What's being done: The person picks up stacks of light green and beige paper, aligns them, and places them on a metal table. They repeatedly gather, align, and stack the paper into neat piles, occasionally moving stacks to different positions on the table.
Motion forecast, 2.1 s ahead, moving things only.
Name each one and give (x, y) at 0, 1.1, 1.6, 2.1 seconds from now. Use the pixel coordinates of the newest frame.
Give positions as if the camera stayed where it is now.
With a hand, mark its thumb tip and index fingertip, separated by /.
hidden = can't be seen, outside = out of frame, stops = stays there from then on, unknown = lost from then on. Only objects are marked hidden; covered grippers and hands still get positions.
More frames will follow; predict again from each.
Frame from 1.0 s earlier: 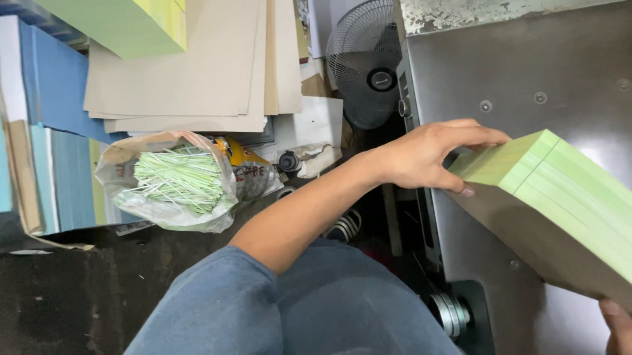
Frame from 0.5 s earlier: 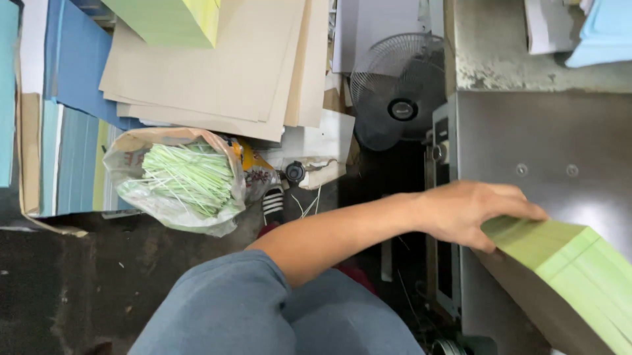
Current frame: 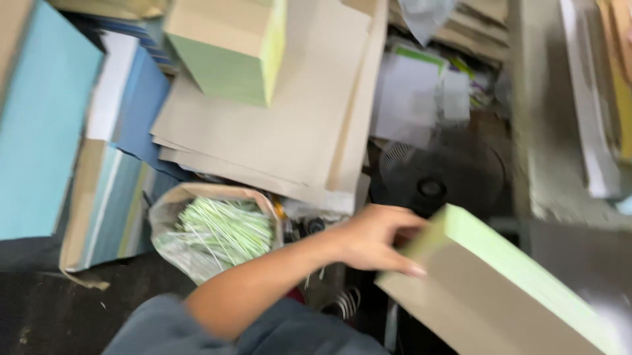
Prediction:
light green paper stack with beige cover: (494, 294) (222, 20) (221, 12) (224, 5)
left hand: (417, 275)/(432, 231) (180, 4)/(175, 11) (160, 26)/(165, 12) (184, 42)/(178, 27)

